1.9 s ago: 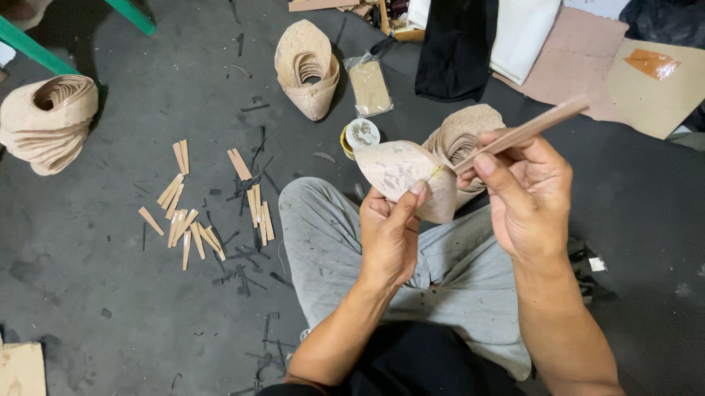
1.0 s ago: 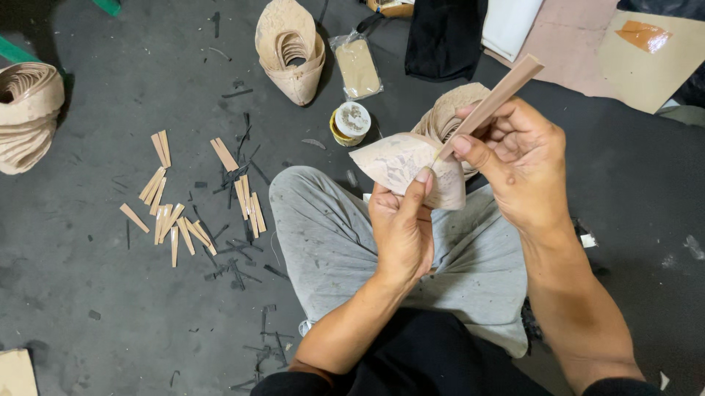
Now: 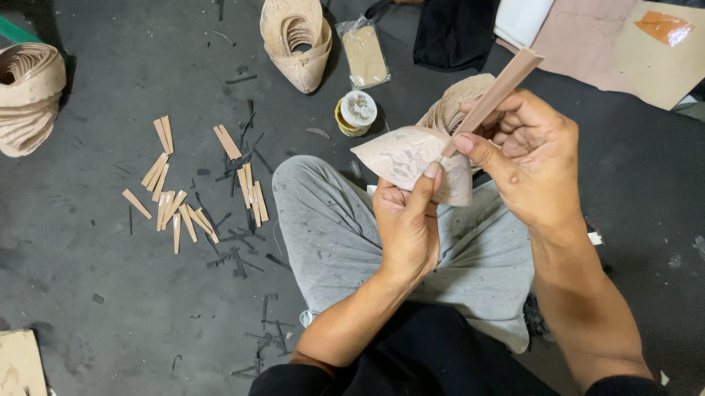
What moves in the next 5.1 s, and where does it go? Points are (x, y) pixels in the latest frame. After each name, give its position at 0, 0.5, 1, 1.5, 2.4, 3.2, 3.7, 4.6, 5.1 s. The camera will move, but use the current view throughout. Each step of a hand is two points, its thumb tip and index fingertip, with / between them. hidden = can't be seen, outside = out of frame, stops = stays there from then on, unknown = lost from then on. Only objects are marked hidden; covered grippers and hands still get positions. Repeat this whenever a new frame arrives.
beige lace shoe upper: (412, 161) (409, 168) (400, 169) (395, 166) (380, 148) (385, 149) (390, 149) (568, 113) (448, 295)
tan tapered strip: (492, 101) (490, 114) (501, 146) (468, 114) (442, 125) (463, 121) (456, 155) hidden hidden
left hand: (431, 170)/(418, 149) (440, 173)/(427, 154) (441, 180)/(417, 160) (438, 179)/(418, 159) (425, 179)/(411, 163) (433, 179)/(420, 160) (432, 178)/(420, 157) (431, 192)/(443, 163) (412, 212)/(417, 199)
right hand: (460, 140)/(470, 109) (456, 151)/(467, 121) (466, 160)/(477, 148) (448, 136)/(447, 129) (438, 146)/(434, 147) (462, 177)/(465, 154) (456, 185)/(465, 159) (523, 197)/(525, 191) (487, 226)/(494, 179)

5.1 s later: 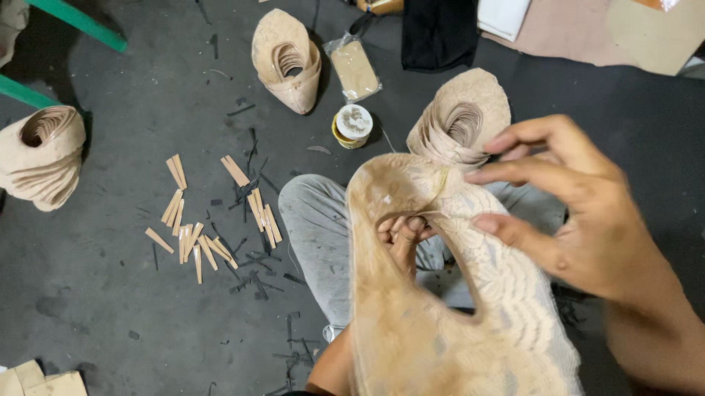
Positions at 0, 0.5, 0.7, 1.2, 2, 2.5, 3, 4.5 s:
beige lace shoe upper: (463, 297) (458, 299) (465, 295) (480, 292) (470, 295) (473, 291) (467, 294) (479, 301)
tan tapered strip: hidden (468, 207) (473, 201) (488, 244) (449, 212) (447, 205) (439, 206) (452, 199)
left hand: (414, 217)/(418, 203) (420, 236)/(433, 216) (426, 233)/(431, 216) (425, 224)/(426, 210) (424, 228)/(433, 215) (428, 223)/(434, 212) (428, 225)/(431, 207) (445, 218)/(450, 215)
right hand: (479, 224)/(479, 177) (456, 216)/(452, 195) (454, 203)/(449, 186) (479, 265)/(476, 243) (474, 227)/(475, 207) (466, 221)/(469, 201) (467, 222)/(467, 211) (447, 213)/(444, 194)

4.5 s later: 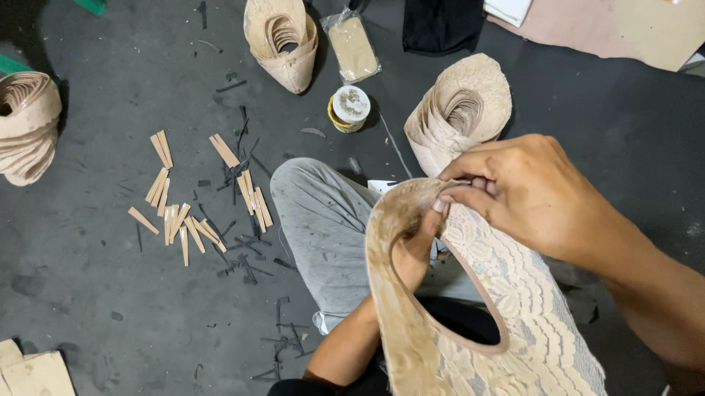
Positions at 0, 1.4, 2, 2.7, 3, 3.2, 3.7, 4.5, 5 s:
beige lace shoe upper: (474, 291) (444, 227) (418, 133) (436, 151) (444, 176) (439, 174) (429, 135) (275, 29) (279, 38)
left hand: (443, 205)/(447, 203) (412, 178)/(407, 160) (401, 179)/(405, 174) (415, 185)/(420, 189) (411, 186)/(418, 194) (407, 189)/(412, 199) (332, 176)/(320, 150) (298, 157)/(290, 147) (296, 162)/(290, 152)
right hand: (446, 200)/(443, 180) (450, 163)/(424, 148) (487, 143)/(454, 148) (441, 197)/(434, 180) (447, 202)/(437, 189) (451, 201)/(437, 194) (437, 137)/(435, 123) (256, 77)/(267, 62) (342, 104)/(335, 81)

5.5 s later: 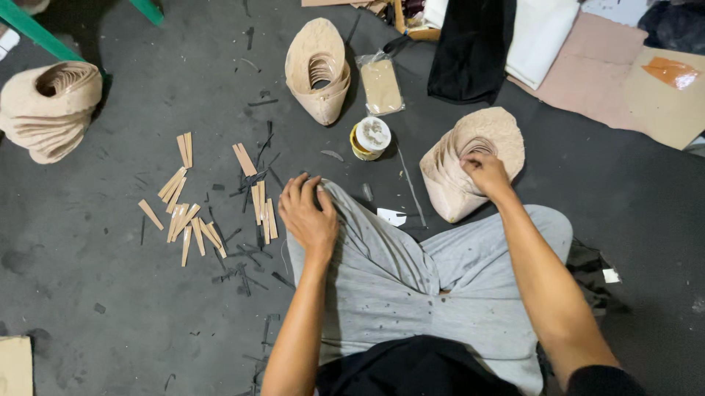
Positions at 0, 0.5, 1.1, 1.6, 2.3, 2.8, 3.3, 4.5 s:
beige lace shoe upper: (471, 162) (475, 160) (492, 142) (490, 142) (571, 134) outside (411, 185) (301, 229)
left hand: (320, 191)/(316, 180) (401, 206)/(404, 182) (480, 195)/(477, 158) (477, 161)/(465, 161) (466, 163)/(456, 161) (491, 191)/(489, 182) (405, 194)/(408, 182) (237, 189)/(239, 183)
right hand: (457, 155)/(458, 150) (458, 159)/(457, 156) (493, 142)/(494, 137) (485, 146)/(484, 144) (628, 135)/(626, 138) (685, 170)/outside (485, 229)/(485, 212) (328, 308)/(323, 284)

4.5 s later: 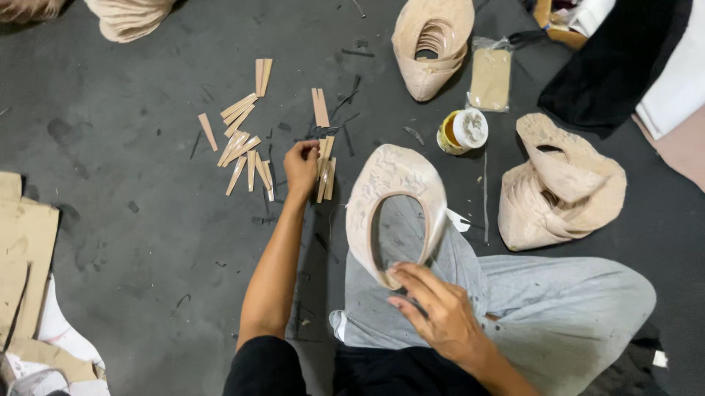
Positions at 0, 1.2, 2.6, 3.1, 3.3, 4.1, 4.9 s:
beige lace shoe upper: (395, 211) (414, 213) (414, 213) (414, 213) (403, 219) (546, 241) (554, 266)
bunch of tan strips: (325, 167) (292, 141) (313, 180) stops
tan tapered strip: hidden (265, 118) (466, 244) (433, 272) (384, 307) (671, 298) outside
left hand: (316, 139)/(318, 134) (264, 121)/(262, 122) (435, 246)/(442, 246) (331, 244)/(331, 227) (345, 263)/(345, 244) (522, 241)/(530, 221) (537, 262)/(540, 246)
right hand: (396, 302)/(399, 276) (477, 240)/(474, 224) (469, 263)/(466, 252) (436, 291)/(427, 287) (403, 317)/(400, 310) (616, 307)/(644, 284) (659, 287)/(676, 271)

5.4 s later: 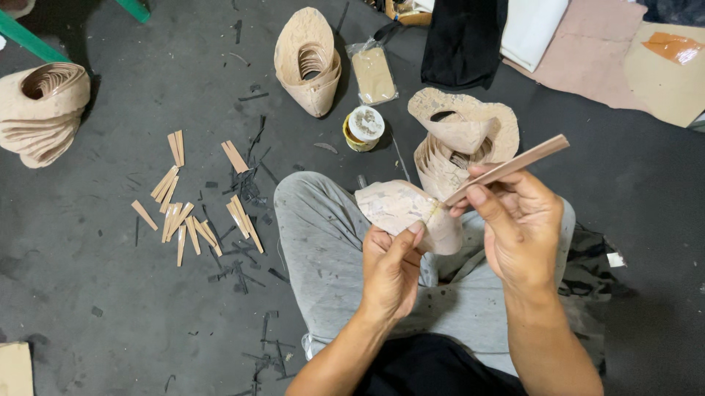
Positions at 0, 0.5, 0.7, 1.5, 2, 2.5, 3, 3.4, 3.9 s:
beige lace shoe upper: (410, 213) (402, 214) (403, 217) (400, 216) (400, 218) (397, 221) (396, 224) stops
tan tapered strip: (507, 169) (486, 168) (481, 173) (475, 169) (471, 174) (467, 177) (468, 182) (466, 183) (465, 188)
left hand: (415, 225)/(415, 206) (417, 223)/(413, 206) (415, 223)/(411, 206) (413, 225)/(406, 207) (414, 225)/(408, 210) (413, 226)/(406, 212) (420, 230)/(409, 213) (429, 232)/(414, 214) (427, 231)/(413, 217)
right hand: (475, 193)/(476, 171) (457, 195)/(466, 165) (457, 197)/(463, 169) (454, 193)/(456, 167) (449, 200)/(452, 175) (444, 201)/(447, 177) (445, 202)/(450, 180) (444, 204)/(447, 180) (443, 211)/(446, 187)

